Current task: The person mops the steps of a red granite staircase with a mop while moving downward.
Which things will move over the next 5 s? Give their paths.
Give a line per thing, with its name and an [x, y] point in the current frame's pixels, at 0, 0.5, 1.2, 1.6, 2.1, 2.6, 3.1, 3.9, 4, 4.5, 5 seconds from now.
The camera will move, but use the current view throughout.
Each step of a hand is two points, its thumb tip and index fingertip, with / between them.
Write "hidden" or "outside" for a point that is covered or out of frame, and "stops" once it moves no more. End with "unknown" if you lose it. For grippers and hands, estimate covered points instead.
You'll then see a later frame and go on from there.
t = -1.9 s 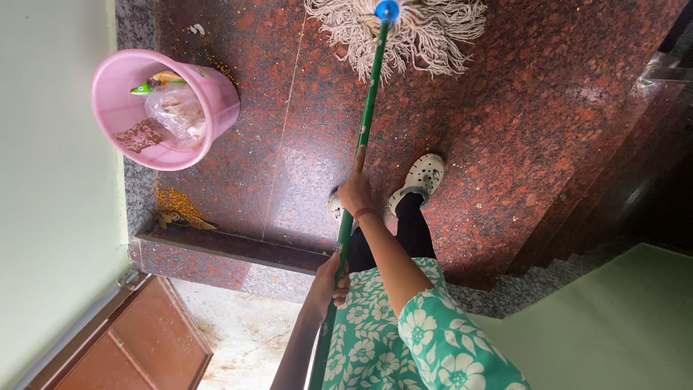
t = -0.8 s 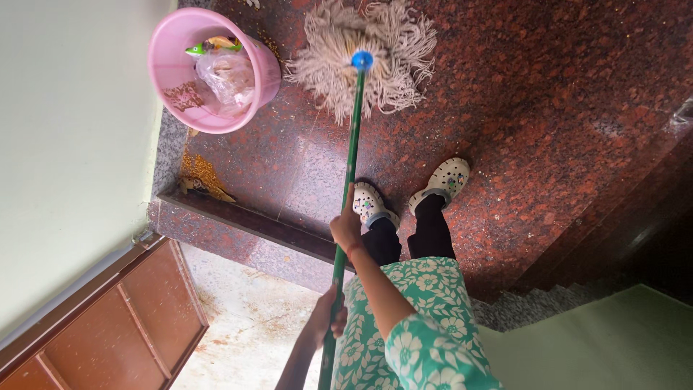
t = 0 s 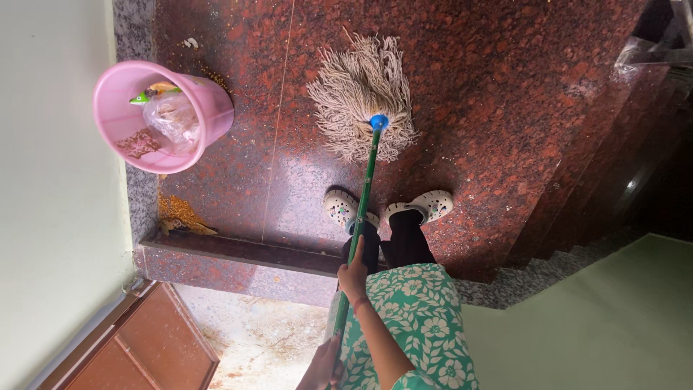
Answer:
string mop with green handle: [361, 213] [439, 139] [464, 196] [507, 164] [533, 171] [592, 177] [660, 173] outside outside outside [647, 172]
left hand: [338, 334]/[344, 350] [395, 240]/[398, 253] [418, 293]/[417, 309] [448, 257]/[442, 280] [482, 249]/[477, 271] [552, 243]/[549, 275] [645, 221]/[645, 260] outside outside/[690, 241] outside [683, 251]/[688, 254]
right hand: [346, 267]/[364, 235] [406, 185]/[432, 159] [427, 247]/[455, 222] [468, 205]/[489, 185] [493, 218]/[516, 197] [549, 235]/[557, 207] [629, 212]/[620, 198] outside outside outside [641, 202]/[632, 195]

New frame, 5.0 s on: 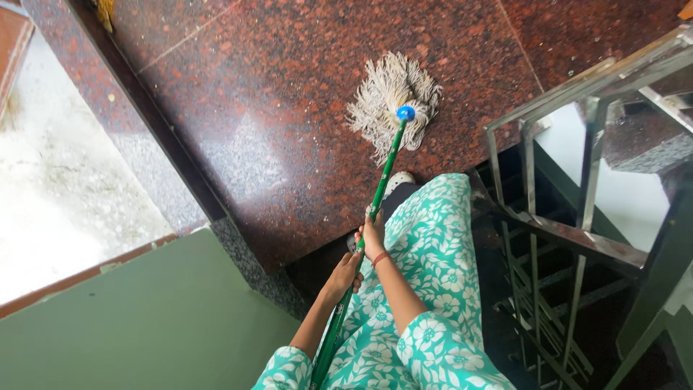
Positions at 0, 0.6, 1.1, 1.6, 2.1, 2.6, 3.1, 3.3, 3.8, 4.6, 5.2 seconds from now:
string mop with green handle: [380, 191] [379, 199] [391, 184] [352, 226] [339, 182] [329, 182] [330, 232] [308, 205] [288, 219] [254, 183] [249, 222]
left hand: [355, 255]/[359, 265] [362, 257]/[367, 268] [379, 237]/[384, 243] [362, 304]/[368, 305] [356, 234]/[363, 237] [356, 255]/[365, 258] [366, 317]/[373, 315] [340, 276]/[348, 278] [321, 302]/[329, 297] [284, 250]/[293, 254] [284, 302]/[294, 304]
right hand: [366, 214]/[368, 211] [367, 222]/[376, 210] [383, 201]/[392, 189] [352, 263]/[361, 244] [343, 204]/[348, 184] [337, 205]/[340, 183] [341, 263]/[343, 239] [323, 229]/[324, 207] [300, 253]/[302, 230] [270, 209]/[270, 186] [266, 259]/[263, 232]

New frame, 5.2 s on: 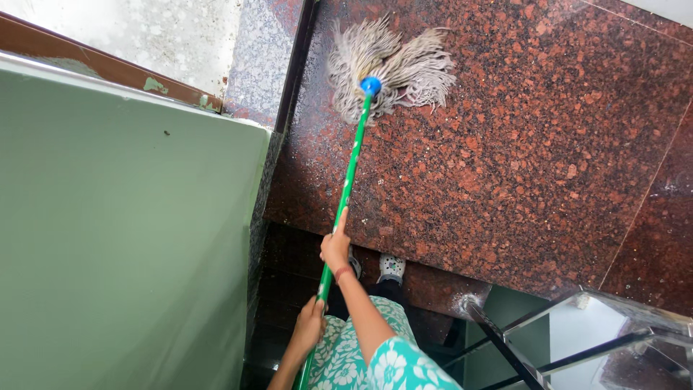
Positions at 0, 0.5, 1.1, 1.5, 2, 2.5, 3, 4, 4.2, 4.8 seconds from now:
string mop with green handle: [348, 186] [346, 166] [326, 191] [315, 233] [327, 180] [329, 277] [384, 228] [435, 264] [459, 258] [439, 312]
left hand: [320, 300]/[326, 310] [325, 268]/[330, 280] [304, 305]/[312, 315] [300, 358]/[305, 362] [315, 278]/[319, 292] outside [359, 321]/[358, 333] [380, 347]/[369, 354] [411, 330]/[402, 340] outside/[356, 389]
right hand: [330, 236]/[352, 208] [331, 209]/[351, 182] [314, 242]/[331, 212] [303, 294]/[321, 262] [319, 224]/[333, 195] [313, 339]/[332, 308] [364, 261]/[385, 237] [399, 296]/[428, 282] [424, 278]/[451, 267] [403, 342]/[429, 333]

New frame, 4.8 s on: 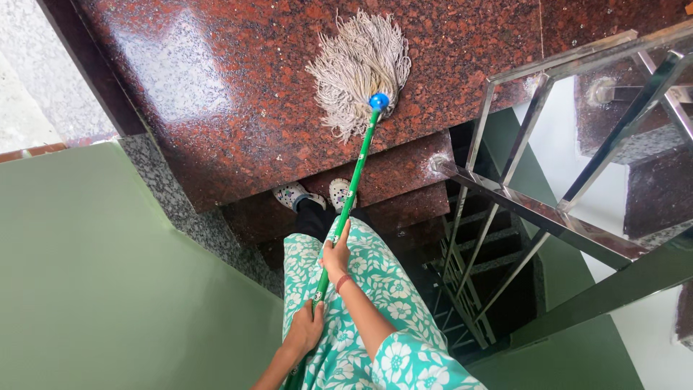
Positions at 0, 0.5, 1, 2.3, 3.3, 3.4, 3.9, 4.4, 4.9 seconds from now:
string mop with green handle: [350, 197] [395, 141] [370, 194] [374, 194] [385, 168] [375, 182] [351, 205] [371, 162] [296, 233]
left hand: [319, 303]/[312, 302] [358, 218]/[351, 228] [318, 295]/[307, 292] [321, 292]/[321, 303] [350, 258]/[341, 266] [336, 284]/[328, 293] [317, 303]/[309, 309] [349, 247]/[342, 256] [289, 353]/[298, 363]
right hand: [329, 243]/[352, 220] [371, 172]/[396, 153] [337, 241]/[364, 223] [338, 238]/[368, 216] [358, 208]/[385, 182] [347, 228]/[375, 203] [326, 247]/[354, 221] [353, 202]/[376, 172] [289, 291]/[303, 256]

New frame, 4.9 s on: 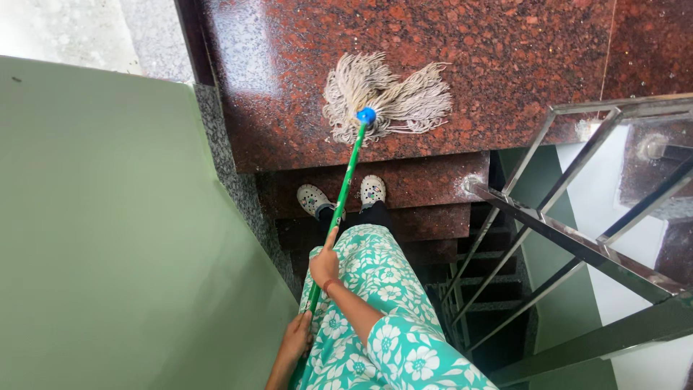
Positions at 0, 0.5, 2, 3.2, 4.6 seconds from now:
string mop with green handle: [340, 204] [307, 202] [254, 183] [303, 210] [310, 181]
left hand: [309, 312]/[314, 324] [294, 301]/[301, 307] [262, 273]/[272, 281] [275, 309]/[271, 314] [294, 286]/[290, 294]
right hand: [320, 256]/[342, 226] [299, 249]/[313, 216] [261, 227]/[266, 192] [285, 251]/[308, 223] [296, 231]/[316, 200]

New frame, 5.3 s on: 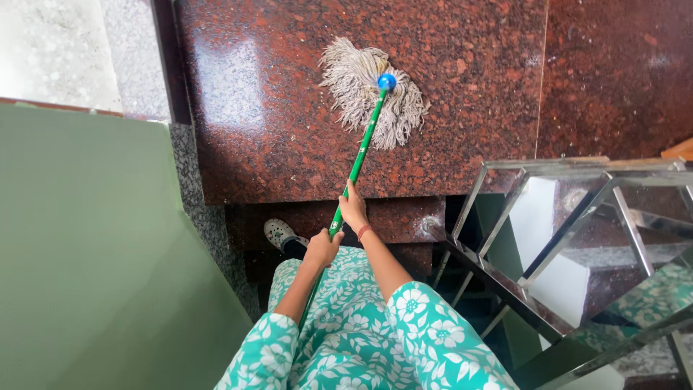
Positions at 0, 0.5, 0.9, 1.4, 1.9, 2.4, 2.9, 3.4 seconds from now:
string mop with green handle: [356, 168] [306, 213] [247, 231] [103, 127] [483, 181] [458, 251] [442, 219] [343, 175]
left hand: [342, 232]/[329, 239] [307, 230]/[294, 223] [283, 219]/[278, 209] [181, 234]/[184, 224] [374, 213]/[373, 186] [445, 261]/[453, 239] [438, 218]/[435, 210] [369, 175]/[362, 172]
right hand: [340, 194]/[349, 174] [247, 261]/[237, 243] [140, 378]/[130, 350] outside/[8, 93] outside outside outside unknown

